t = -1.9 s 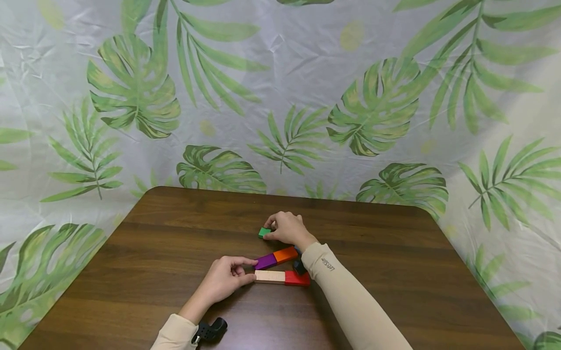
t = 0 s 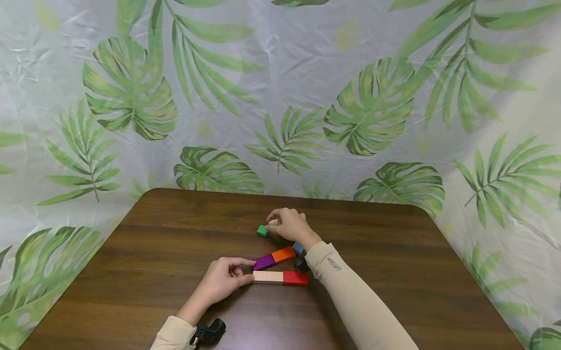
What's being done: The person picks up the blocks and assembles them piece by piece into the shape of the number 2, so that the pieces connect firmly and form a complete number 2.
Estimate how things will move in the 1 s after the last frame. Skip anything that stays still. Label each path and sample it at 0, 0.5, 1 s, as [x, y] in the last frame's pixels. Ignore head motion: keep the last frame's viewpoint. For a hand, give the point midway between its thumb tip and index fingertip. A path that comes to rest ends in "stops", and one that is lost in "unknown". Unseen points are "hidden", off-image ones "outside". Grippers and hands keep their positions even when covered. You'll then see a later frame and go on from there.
right hand: [270, 224] [279, 220] [288, 224]

